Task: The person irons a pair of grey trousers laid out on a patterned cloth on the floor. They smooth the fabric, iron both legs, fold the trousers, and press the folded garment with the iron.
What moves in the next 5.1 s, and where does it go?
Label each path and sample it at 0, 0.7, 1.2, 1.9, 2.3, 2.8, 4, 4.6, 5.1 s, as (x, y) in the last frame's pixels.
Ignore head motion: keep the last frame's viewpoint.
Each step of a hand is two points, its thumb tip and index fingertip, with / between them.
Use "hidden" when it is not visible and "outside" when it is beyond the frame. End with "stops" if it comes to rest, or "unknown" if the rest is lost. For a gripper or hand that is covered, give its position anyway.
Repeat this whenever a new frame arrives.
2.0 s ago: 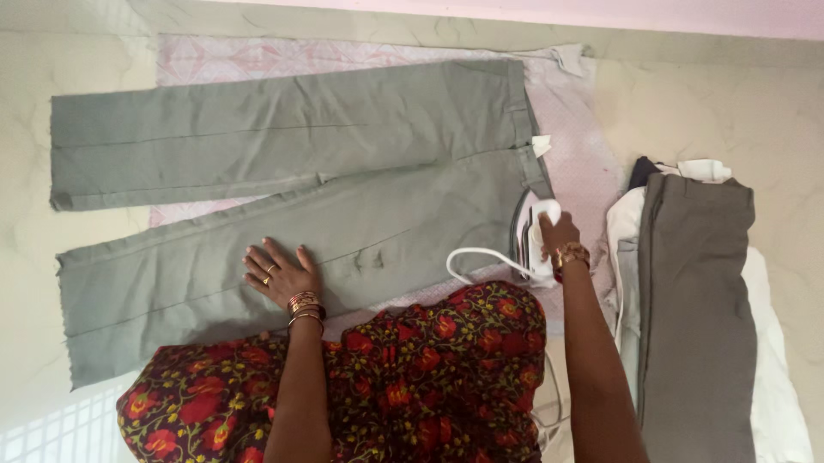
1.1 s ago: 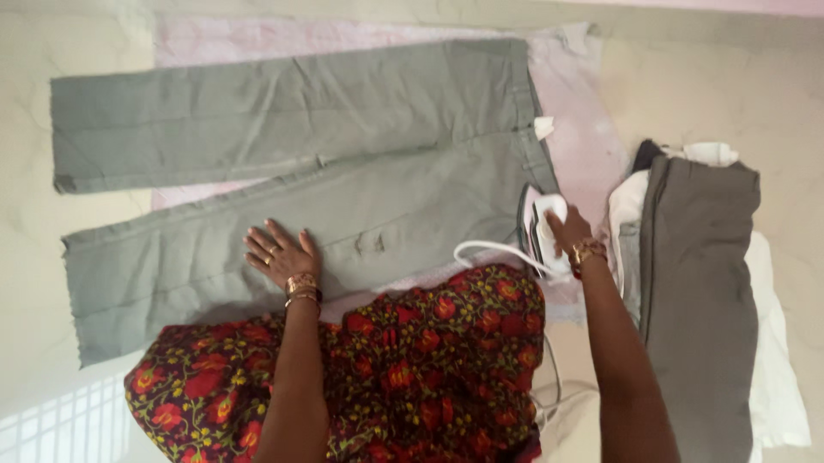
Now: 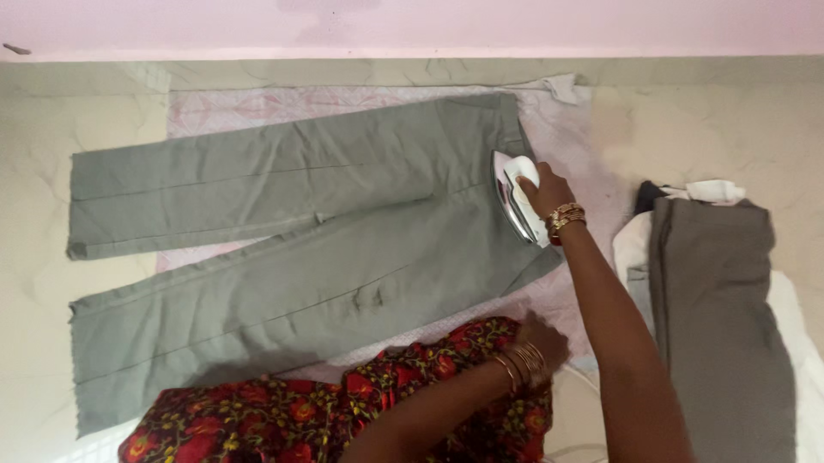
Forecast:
white electric iron: (521, 197) (471, 188) (484, 156) (489, 154) (488, 138) (461, 157) (434, 144) (448, 140) (439, 182)
left hand: (568, 355)/(548, 353) (355, 236)/(339, 208) (344, 230)/(331, 210) (342, 233)/(326, 212) (341, 234)/(325, 213) (338, 231)/(321, 212) (338, 229)/(320, 210) (335, 227)/(317, 209) (311, 247)/(291, 226)
right hand: (517, 180)/(534, 172) (468, 172)/(482, 165) (485, 135)/(503, 133) (492, 133)/(512, 123) (487, 116)/(502, 113) (463, 149)/(462, 132) (428, 124)/(436, 112) (451, 118)/(451, 112) (439, 174)/(436, 162)

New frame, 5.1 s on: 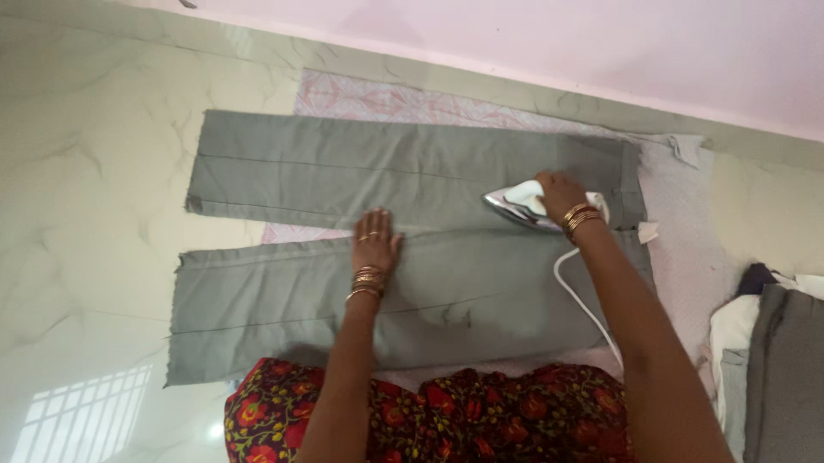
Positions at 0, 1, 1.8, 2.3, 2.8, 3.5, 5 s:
white electric iron: (536, 206) (404, 208) (415, 170) (435, 162) (464, 169) (505, 172) (438, 171)
left hand: (399, 236)/(384, 211) (345, 247)/(327, 223) stops
right hand: (539, 198)/(538, 185) (392, 205)/(396, 190) (401, 157)/(416, 146) (420, 152)/(432, 141) (452, 158)/(465, 148) (496, 156)/(510, 147) (425, 167)/(434, 154)

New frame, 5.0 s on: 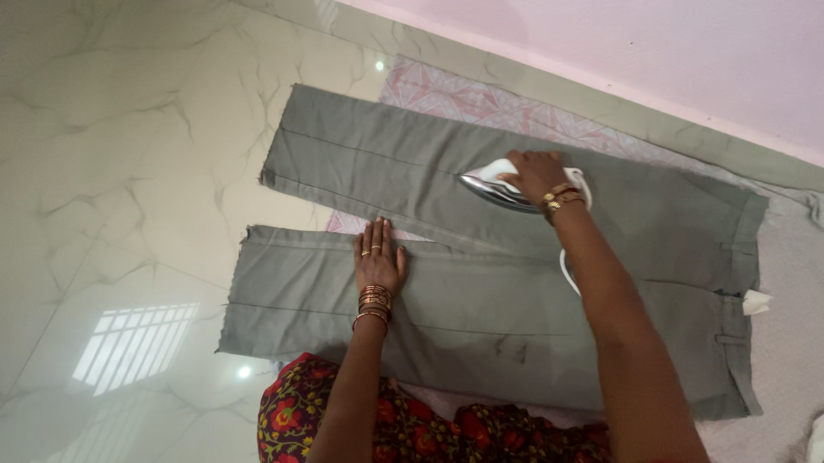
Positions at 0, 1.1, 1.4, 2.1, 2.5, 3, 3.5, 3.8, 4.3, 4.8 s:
white electric iron: (512, 184) (430, 151) (448, 136) (398, 186) (390, 158) (406, 189) (451, 143) (466, 179) (502, 159) (545, 173)
right hand: (499, 178)/(512, 165) (413, 135)/(431, 124) (430, 119)/(450, 109) (379, 181)/(393, 163) (372, 148)/(390, 135) (388, 185)/(400, 167) (434, 126)/(455, 115) (450, 171)/(466, 156) (489, 142)/(512, 131) (535, 151)/(560, 145)

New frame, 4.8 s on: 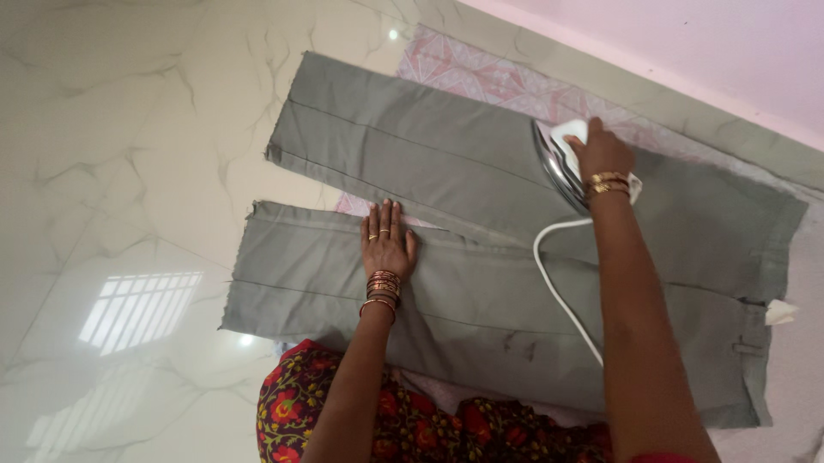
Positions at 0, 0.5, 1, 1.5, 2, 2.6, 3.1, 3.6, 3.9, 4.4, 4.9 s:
white electric iron: (573, 163) (582, 159) (497, 132) (511, 138) (598, 165) (504, 138) (437, 135) (460, 188) (455, 194) (421, 181) (478, 220)
left hand: (408, 233)/(393, 201) (409, 231)/(394, 201) (409, 233)/(394, 202) (408, 234)/(394, 203) (408, 236)/(393, 206) (410, 235)/(395, 204) (409, 233)/(392, 203) (405, 235)/(385, 204) (405, 235)/(381, 205) (404, 232)/(374, 203) (402, 245)/(381, 212)
right hand: (564, 139)/(592, 134) (570, 141)/(597, 133) (478, 115)/(499, 101) (499, 122)/(516, 106) (589, 149)/(613, 140) (490, 123)/(508, 106) (421, 126)/(432, 109) (443, 188)/(451, 171) (436, 195)/(446, 176) (401, 180)/(411, 163) (460, 212)/(474, 195)

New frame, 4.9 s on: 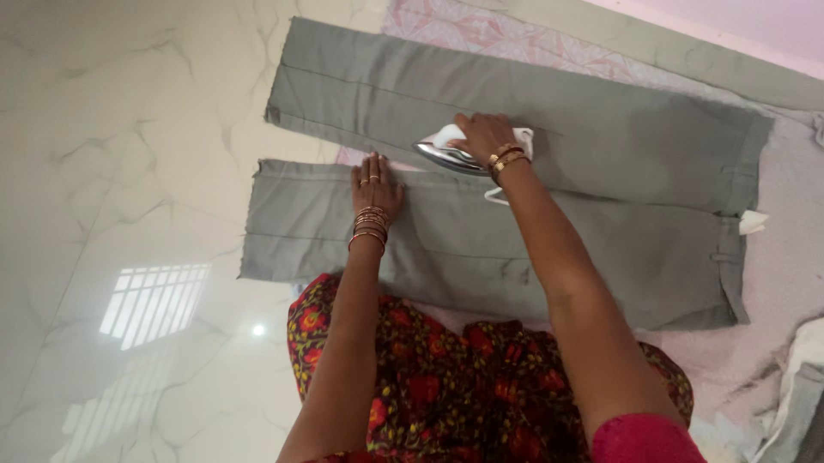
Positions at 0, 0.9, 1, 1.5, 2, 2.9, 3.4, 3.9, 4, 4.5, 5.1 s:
white electric iron: (467, 149) (451, 259) (436, 254) (414, 217) (409, 197) (458, 262) (423, 260) (423, 256) (440, 259) (524, 284) (517, 264)
left hand: (400, 183)/(378, 154) (358, 245)/(357, 213) (359, 237)/(357, 207) (378, 198)/(362, 182) (375, 194)/(365, 185) (379, 198)/(372, 203) (379, 201)/(367, 208) (380, 215)/(366, 215) (378, 225)/(362, 217) (424, 241)/(408, 212) (464, 276)/(446, 237)
right hand: (450, 143)/(462, 127) (430, 254)/(443, 236) (418, 254)/(432, 239) (395, 209)/(414, 198) (395, 184)/(414, 174) (453, 263)/(448, 243) (421, 261)/(414, 242) (421, 255)/(412, 237) (439, 259)/(432, 239) (526, 280)/(533, 257) (524, 259)/(530, 238)

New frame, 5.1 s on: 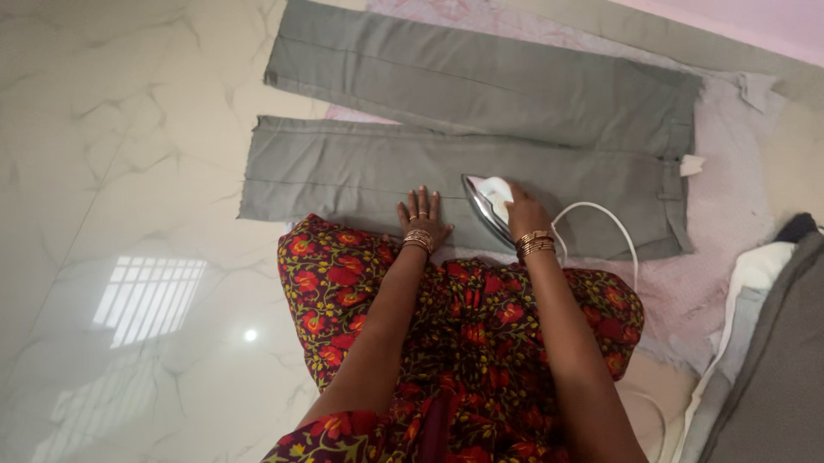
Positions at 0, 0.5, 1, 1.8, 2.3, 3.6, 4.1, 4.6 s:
white electric iron: (500, 210) (509, 175) (525, 210) (553, 183) (570, 199) (613, 211) (630, 221) (649, 206)
right hand: (506, 203)/(511, 185) (512, 166)/(518, 150) (533, 205)/(539, 185) (562, 175)/(574, 165) (581, 193)/(595, 183) (624, 198)/(645, 190) (641, 208)/(662, 206) (661, 194)/(691, 179)

